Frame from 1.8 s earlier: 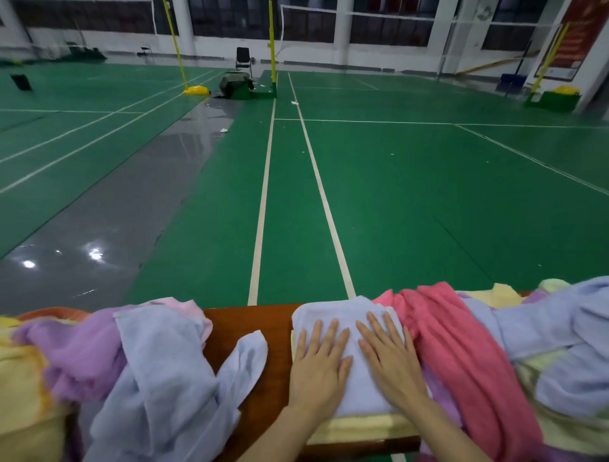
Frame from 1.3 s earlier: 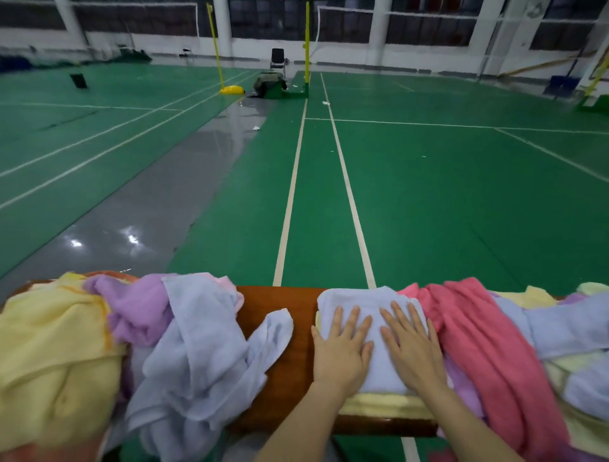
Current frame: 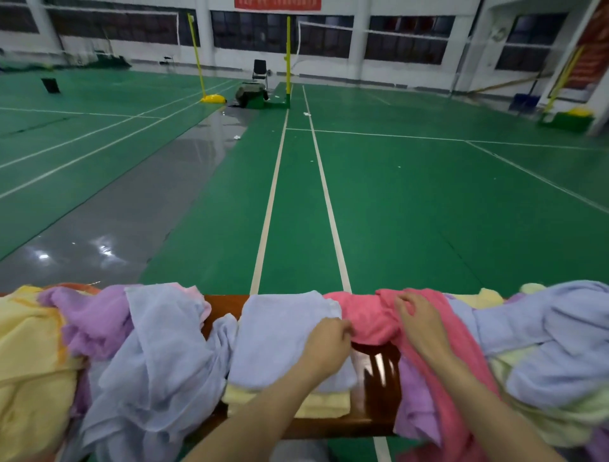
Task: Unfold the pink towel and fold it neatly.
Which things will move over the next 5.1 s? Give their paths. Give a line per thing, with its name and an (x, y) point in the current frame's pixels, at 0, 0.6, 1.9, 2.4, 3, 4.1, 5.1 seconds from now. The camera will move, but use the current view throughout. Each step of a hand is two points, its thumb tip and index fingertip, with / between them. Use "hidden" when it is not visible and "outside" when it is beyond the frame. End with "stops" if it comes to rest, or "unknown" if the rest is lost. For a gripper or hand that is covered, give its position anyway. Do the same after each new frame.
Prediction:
pink towel: (433, 354) (436, 364) (313, 334) (323, 343) (328, 329) (324, 338) (317, 340)
left hand: (340, 331)/(351, 332) (372, 304)/(373, 292) (285, 282)/(285, 267) (285, 282)/(247, 270) (257, 233)/(218, 239) (329, 274)/(306, 277) (260, 249)/(269, 245)
right hand: (396, 298)/(391, 296) (431, 302)/(437, 307) (285, 260)/(277, 258) (320, 283)/(341, 293) (360, 300)/(372, 299) (304, 255)/(308, 265) (362, 231)/(362, 240)

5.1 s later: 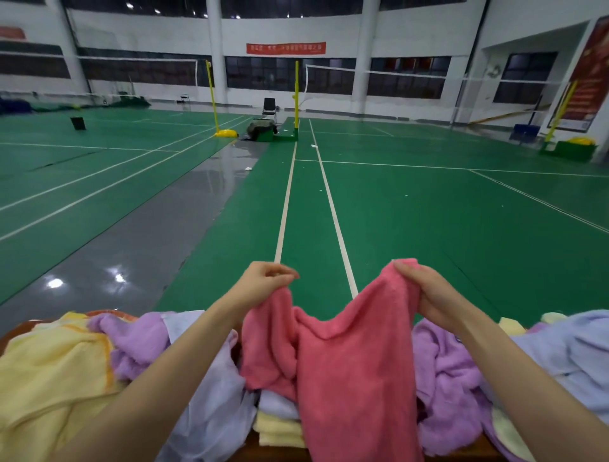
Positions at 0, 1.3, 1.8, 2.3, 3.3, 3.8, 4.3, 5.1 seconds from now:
pink towel: (347, 367) (349, 364) (340, 388) (321, 359) (296, 350) (306, 293) (309, 245) (313, 253)
left hand: (290, 278)/(298, 275) (317, 278)/(313, 288) (323, 257)/(331, 290) (294, 260)/(305, 269) (229, 258)/(240, 260) (182, 163)/(218, 168) (196, 134)/(204, 156) (206, 171)/(208, 172)
right hand: (386, 261)/(386, 270) (369, 266)/(376, 277) (307, 295)/(303, 283) (350, 350)/(350, 328) (361, 322)/(373, 331) (424, 212)/(431, 230) (443, 202)/(458, 214) (429, 185)/(425, 188)

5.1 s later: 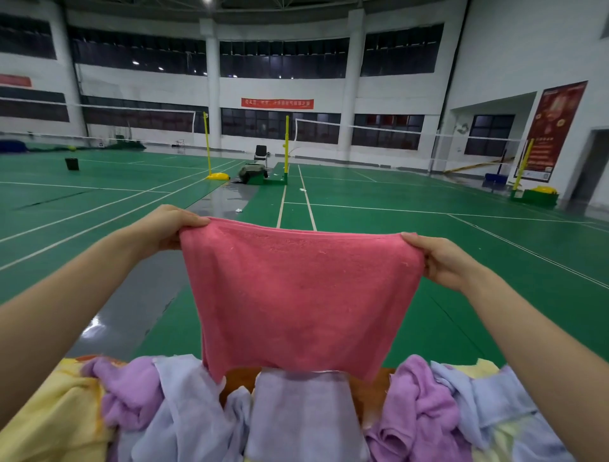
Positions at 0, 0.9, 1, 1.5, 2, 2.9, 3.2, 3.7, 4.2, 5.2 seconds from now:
pink towel: (300, 297) (326, 308) (324, 308) (341, 321) (331, 271) (319, 410) (317, 430) (309, 411) stops
left hand: (208, 225)/(210, 225) (313, 231)/(327, 229) (312, 226)/(330, 227) (311, 272)/(310, 271) (298, 211)/(299, 202) (269, 442)/(283, 422) outside/(285, 454) (276, 364)/(280, 358) (265, 359)/(267, 353) (298, 402)/(293, 372)
right hand: (397, 238)/(394, 241) (312, 224)/(315, 221) (315, 240)/(319, 220) (361, 211)/(359, 207) (383, 199)/(375, 200) (374, 391)/(367, 385) (367, 440)/(363, 438) (353, 364)/(347, 364) (343, 360)/(346, 370) (323, 397)/(323, 365)

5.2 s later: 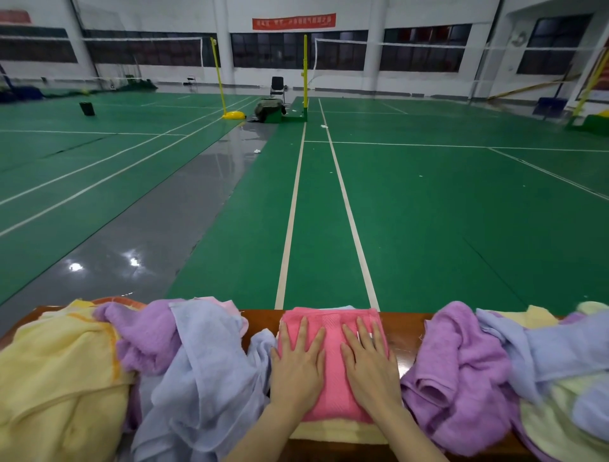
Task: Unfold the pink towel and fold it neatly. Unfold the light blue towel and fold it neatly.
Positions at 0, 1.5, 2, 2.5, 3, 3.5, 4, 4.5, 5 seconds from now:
pink towel: (333, 364) (396, 406) stops
light blue towel: (205, 383) hidden (225, 397) (294, 388) (302, 384) (301, 393) (278, 414) (283, 402) (276, 341)
right hand: (354, 348)/(351, 312) (306, 325)/(288, 338) (275, 321)/(267, 322) (388, 310)/(379, 329) (390, 328)/(377, 333) (371, 315)/(362, 314) (338, 357)/(334, 352) (310, 296)/(317, 304) (303, 134)/(321, 166)

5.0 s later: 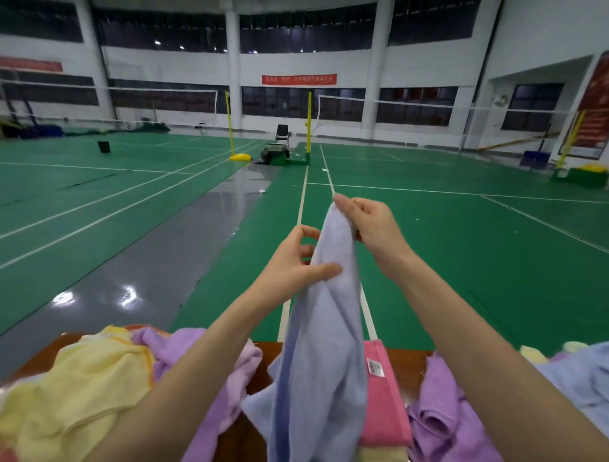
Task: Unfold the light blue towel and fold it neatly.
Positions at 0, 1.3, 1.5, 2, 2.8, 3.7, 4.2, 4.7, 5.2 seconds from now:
light blue towel: (319, 348) (331, 394) (331, 391) (323, 352) (339, 240) (361, 269) (355, 305) (378, 298) (386, 298)
left hand: (343, 267)/(327, 242) (247, 331)/(250, 328) (248, 338)/(233, 332) (228, 275)/(225, 278) (235, 161)/(235, 163) (358, 169)/(359, 173) (368, 200)/(378, 198) (380, 234)/(372, 210) (354, 253)/(356, 259)
right hand: (329, 196)/(342, 220) (426, 349)/(433, 344) (428, 341)/(434, 337) (430, 302)/(431, 299) (468, 176)/(466, 173) (390, 163)/(394, 175) (366, 217)/(365, 193) (392, 198)/(388, 199) (433, 202)/(418, 204)

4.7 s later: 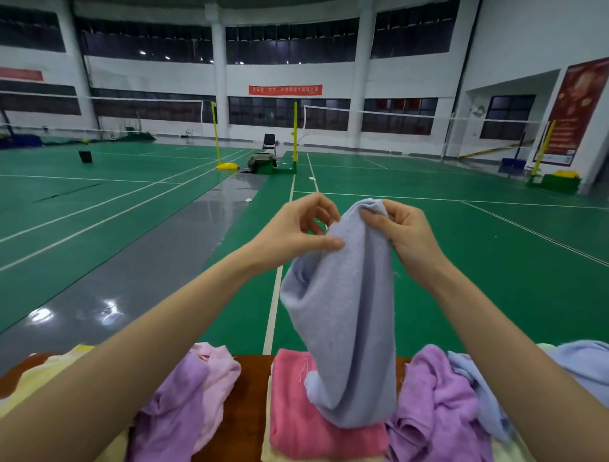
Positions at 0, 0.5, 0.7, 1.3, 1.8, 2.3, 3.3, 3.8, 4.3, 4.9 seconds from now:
light blue towel: (344, 310) (352, 309) (348, 316) (347, 328) (347, 333) (353, 330) (345, 331) (333, 417) (336, 404) (326, 391)
left hand: (346, 246)/(338, 223) (323, 265)/(324, 271) (299, 259)/(319, 249) (277, 258)/(292, 276) (298, 278)/(278, 284) (300, 277)/(295, 263) (292, 314)/(280, 291) outside/(293, 430) (299, 372)/(286, 357) (279, 344)/(281, 331)
right hand: (356, 211)/(353, 212) (393, 215)/(380, 217) (393, 220)/(379, 221) (399, 241)/(378, 235) (397, 248)/(378, 240) (402, 243)/(392, 242) (400, 300)/(400, 300) (418, 443)/(415, 439) (384, 373)/(383, 368) (358, 346)/(367, 339)

